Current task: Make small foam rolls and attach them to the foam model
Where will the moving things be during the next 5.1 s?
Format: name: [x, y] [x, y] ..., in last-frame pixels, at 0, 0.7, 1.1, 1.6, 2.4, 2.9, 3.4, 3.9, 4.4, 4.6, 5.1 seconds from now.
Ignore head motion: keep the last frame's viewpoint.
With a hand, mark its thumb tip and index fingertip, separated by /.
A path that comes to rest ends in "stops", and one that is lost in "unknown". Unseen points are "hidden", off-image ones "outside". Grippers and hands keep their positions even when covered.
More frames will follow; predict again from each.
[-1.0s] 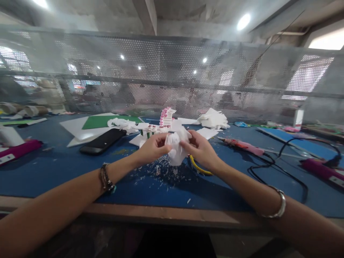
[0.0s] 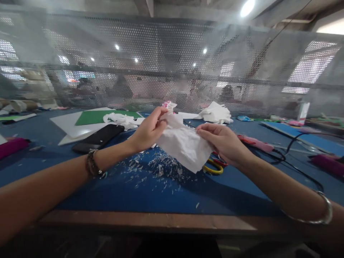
thin white foam sheet: [184, 144] [188, 156] [175, 157] [171, 184] [170, 181] [165, 170] [172, 171] [175, 170] [174, 174] [173, 170] [171, 181]
left hand: [165, 122]/[171, 119] [199, 141]/[203, 129] [167, 152]/[174, 156] [155, 204]/[151, 207] [145, 187]/[145, 184] [137, 200]/[144, 194] [154, 196]/[151, 207] [156, 186]/[151, 196] [154, 200]/[155, 205] [155, 207]/[156, 212] [166, 217]/[166, 196]
right hand: [195, 133]/[195, 136] [193, 136]/[179, 139] [191, 156]/[188, 161] [193, 197]/[191, 202] [193, 186]/[197, 183] [149, 203]/[149, 195] [163, 206]/[165, 201] [163, 190]/[170, 196] [164, 213]/[169, 210] [162, 219]/[162, 207] [178, 191]/[178, 196]

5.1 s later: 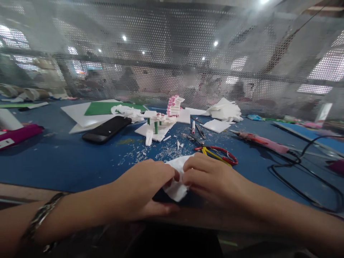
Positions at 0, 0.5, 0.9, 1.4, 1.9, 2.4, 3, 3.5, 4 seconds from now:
thin white foam sheet: [178, 174] [192, 171] [194, 165] [193, 170] [189, 146] [189, 153] [191, 158] [189, 158] [192, 157]
left hand: [173, 208]/[173, 188] [187, 204]/[181, 210] [181, 195]/[180, 194] [186, 194]/[180, 198] [192, 128]/[182, 137] [190, 138]/[186, 144] [191, 141]/[185, 144] [190, 139]/[186, 143] [190, 139]/[190, 143]
right hand: [186, 184]/[186, 190] [192, 209]/[197, 211] [191, 193]/[193, 194] [202, 203]/[198, 192] [190, 131]/[192, 135] [194, 136]/[191, 133] [193, 145]/[191, 144] [192, 143]/[189, 143] [191, 140]/[192, 140]

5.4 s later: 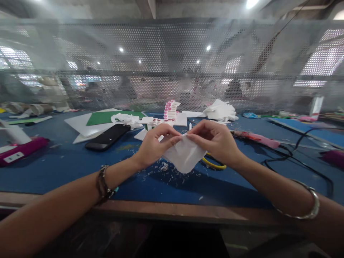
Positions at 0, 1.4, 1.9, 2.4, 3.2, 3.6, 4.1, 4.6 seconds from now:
thin white foam sheet: [185, 153] [180, 163] [177, 160] [171, 157] [179, 151] [185, 149] stops
left hand: [181, 138]/[179, 140] [168, 163]/[171, 162] [167, 162]/[163, 167] [152, 158]/[150, 161] [178, 142]/[171, 146] [181, 162]/[177, 172] [173, 177]/[170, 178] [172, 173]/[166, 176]
right hand: [187, 137]/[191, 138] [192, 167]/[186, 167] [185, 170]/[189, 176] [183, 167]/[193, 175] [180, 158]/[181, 151] [191, 152]/[187, 156] [180, 184]/[179, 179] [175, 175]/[178, 176]

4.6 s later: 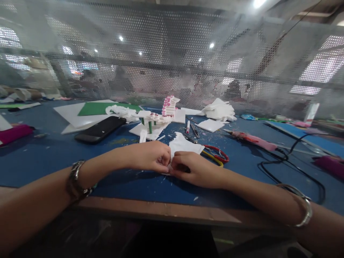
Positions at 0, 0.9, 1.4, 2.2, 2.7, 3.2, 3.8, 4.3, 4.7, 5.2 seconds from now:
thin white foam sheet: [183, 148] [180, 148] [182, 148] [181, 147] [180, 147] [179, 146] [180, 146] [169, 149] [170, 154] [168, 155]
left hand: [167, 171]/[161, 174] [164, 173]/[163, 174] [164, 173]/[163, 175] [166, 168]/[164, 173] [167, 165]/[159, 169] [156, 167]/[162, 169] [158, 172]/[161, 169] [168, 163]/[161, 166] [167, 182]/[165, 187] [160, 179]/[156, 184]
right hand: [170, 173]/[173, 175] [176, 176]/[174, 175] [173, 174]/[173, 176] [173, 170]/[173, 172] [173, 169]/[175, 172] [179, 169]/[172, 170] [167, 171]/[168, 173] [173, 165]/[173, 164] [174, 182]/[177, 185] [169, 180]/[172, 187]

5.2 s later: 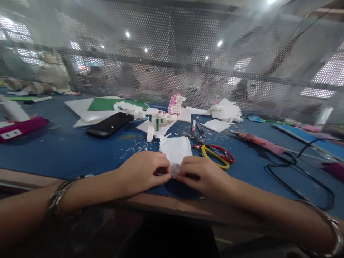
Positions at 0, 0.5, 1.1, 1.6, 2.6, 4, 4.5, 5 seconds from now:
thin white foam sheet: [176, 153] [175, 153] [176, 152] [176, 151] [178, 148] [194, 148] stops
left hand: [168, 175]/[163, 179] [166, 175]/[160, 179] [172, 182]/[168, 180] [171, 174]/[165, 177] [179, 177]/[176, 175] [198, 136]/[198, 139] [198, 137]/[196, 140] [200, 139]/[197, 142]
right hand: [177, 177]/[179, 183] [182, 173]/[177, 174] [182, 177]/[180, 181] [184, 177]/[182, 178] [182, 176]/[181, 176] [201, 141]/[196, 139] [204, 142]/[198, 143] [203, 139]/[200, 140]

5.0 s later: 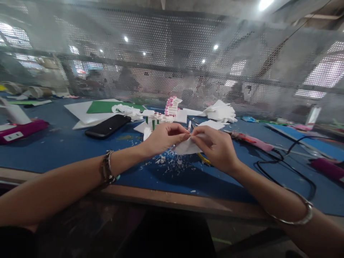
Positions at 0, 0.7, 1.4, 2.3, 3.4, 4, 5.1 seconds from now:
right hand: [193, 137]/[191, 138] [190, 143]/[187, 144] [190, 142]/[188, 143] [191, 140]/[194, 141] [192, 140]/[192, 139] [194, 138]/[195, 138] [200, 134]/[199, 133]

